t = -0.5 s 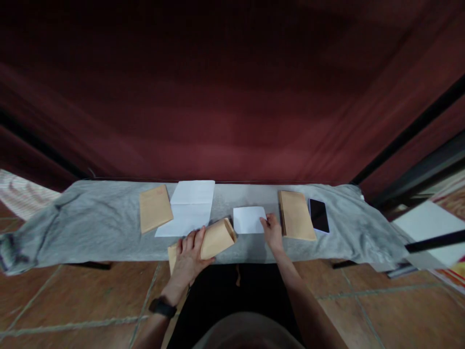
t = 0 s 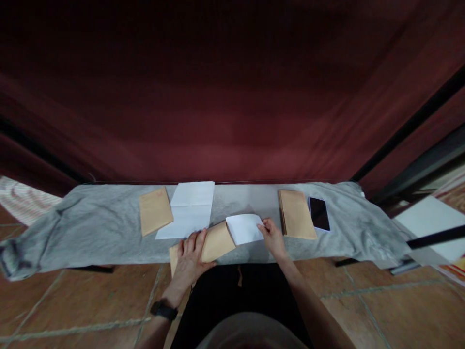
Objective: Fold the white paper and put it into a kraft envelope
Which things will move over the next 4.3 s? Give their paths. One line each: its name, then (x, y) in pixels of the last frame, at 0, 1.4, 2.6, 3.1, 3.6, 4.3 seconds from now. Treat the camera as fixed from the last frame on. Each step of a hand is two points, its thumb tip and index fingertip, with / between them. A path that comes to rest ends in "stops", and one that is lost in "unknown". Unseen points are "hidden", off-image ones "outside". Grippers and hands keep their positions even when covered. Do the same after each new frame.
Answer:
kraft envelope: (203, 247) (221, 245) (233, 225) (236, 219) stops
left hand: (209, 259)/(204, 230) (230, 257)/(229, 228) (220, 242)/(215, 239) (239, 233)/(236, 232) unknown
right hand: (259, 225)/(261, 228) (248, 234)/(244, 236) (255, 226)/(254, 227) (257, 230)/(254, 228) (257, 236)/(252, 230) (251, 238)/(245, 232)

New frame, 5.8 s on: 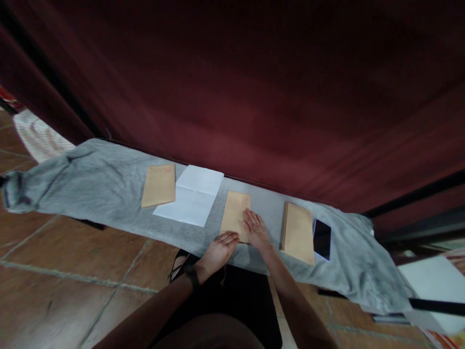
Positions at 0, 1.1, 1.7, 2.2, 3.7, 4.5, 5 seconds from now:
kraft envelope: (235, 216) (236, 217) (237, 216) (236, 215) (246, 220) stops
left hand: (237, 247)/(242, 244) (235, 247)/(237, 233) (252, 211)/(252, 200) (236, 239)/(240, 226) unknown
right hand: (245, 223)/(243, 213) (242, 258)/(240, 243) (242, 256)/(240, 242) (241, 257)/(239, 242) (251, 244)/(243, 247) (253, 251)/(249, 239) (258, 253)/(252, 240)

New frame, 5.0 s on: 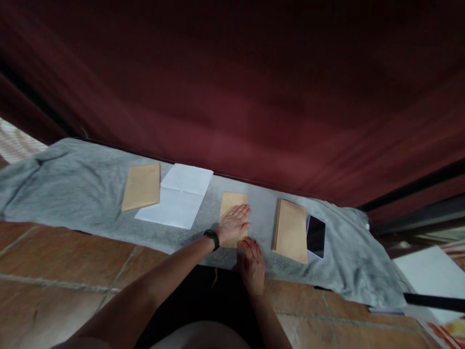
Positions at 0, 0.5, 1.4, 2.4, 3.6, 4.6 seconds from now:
left hand: (249, 225)/(250, 212) (246, 254)/(251, 236) (241, 286)/(249, 258) (225, 268)/(229, 249) (240, 230)/(241, 215) (227, 236)/(222, 233)
right hand: (248, 255)/(241, 242) (251, 253)/(250, 239) (237, 228)/(235, 216) (240, 261)/(239, 243) (240, 264)/(241, 247) (240, 260)/(243, 243)

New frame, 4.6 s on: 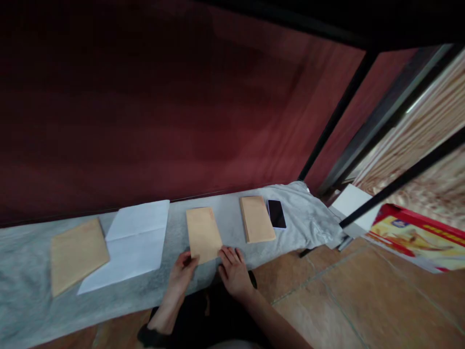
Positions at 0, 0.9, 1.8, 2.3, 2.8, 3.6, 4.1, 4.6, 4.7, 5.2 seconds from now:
kraft envelope: (203, 234) (244, 217) (257, 218) stops
creased white paper sheet: (133, 241) (133, 241) (133, 241) (133, 241) (132, 243) (187, 250) (199, 247) (200, 246) stops
left hand: (199, 254)/(195, 253) (243, 242)/(239, 239) (253, 237)/(249, 230) (201, 249)/(197, 238) (137, 281)/(148, 268) (207, 283)/(209, 273) (200, 268)/(199, 252) (194, 240)/(194, 228) (187, 240)/(188, 228) (213, 232)/(214, 221)
right hand: (220, 268)/(218, 252) (253, 240)/(250, 248) (263, 235)/(263, 242) (265, 239)/(263, 244) (219, 259)/(219, 262) (213, 260)/(214, 256) (225, 261)/(226, 251) (227, 261)/(226, 258) (228, 260)/(227, 257) (230, 248)/(226, 242)

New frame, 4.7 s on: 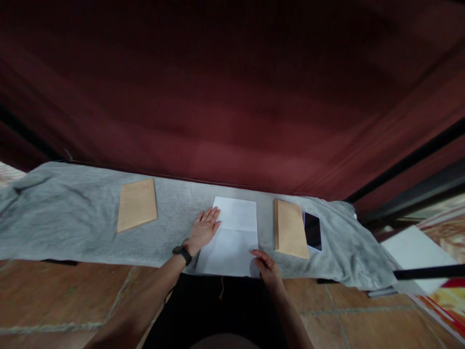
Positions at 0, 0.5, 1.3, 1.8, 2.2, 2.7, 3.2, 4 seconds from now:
creased white paper sheet: (231, 234) (232, 233) (233, 231) (233, 232) (233, 232) (231, 233) (231, 219) (229, 225)
left hand: (220, 224)/(221, 212) (244, 225)/(245, 214) (225, 210)/(225, 199) (218, 228)/(218, 214) (225, 274)/(229, 247) (206, 249)/(211, 248) (211, 220)/(206, 208) (229, 229)/(232, 217)
right hand: (255, 259)/(253, 255) (258, 248)/(255, 239) (242, 213)/(244, 204) (251, 229)/(254, 217) (248, 250)/(249, 235) (265, 259)/(260, 244) (254, 231)/(252, 232) (231, 225)/(231, 216)

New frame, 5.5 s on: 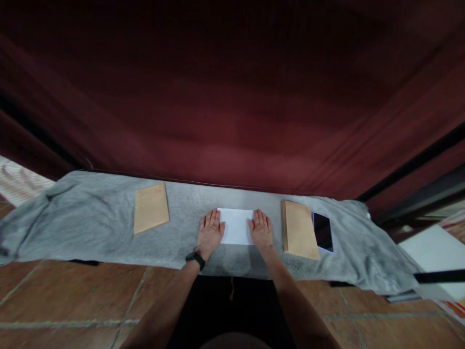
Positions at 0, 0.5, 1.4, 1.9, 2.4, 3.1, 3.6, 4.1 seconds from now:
creased white paper sheet: (236, 227) (236, 226) (239, 224) (243, 213) (244, 234) (244, 230) stops
left hand: (222, 224)/(219, 211) (244, 238)/(242, 223) (226, 227)/(224, 228) (234, 235)/(239, 233) (227, 247)/(230, 232) (229, 235)/(228, 220) (228, 236)/(232, 227) (248, 235)/(245, 222)
right hand: (250, 221)/(255, 212) (251, 222)/(255, 211) (253, 223)/(255, 213) (263, 234)/(270, 216) (263, 248)/(256, 244) (261, 239)/(262, 230) (241, 235)/(242, 224) (246, 238)/(244, 224)

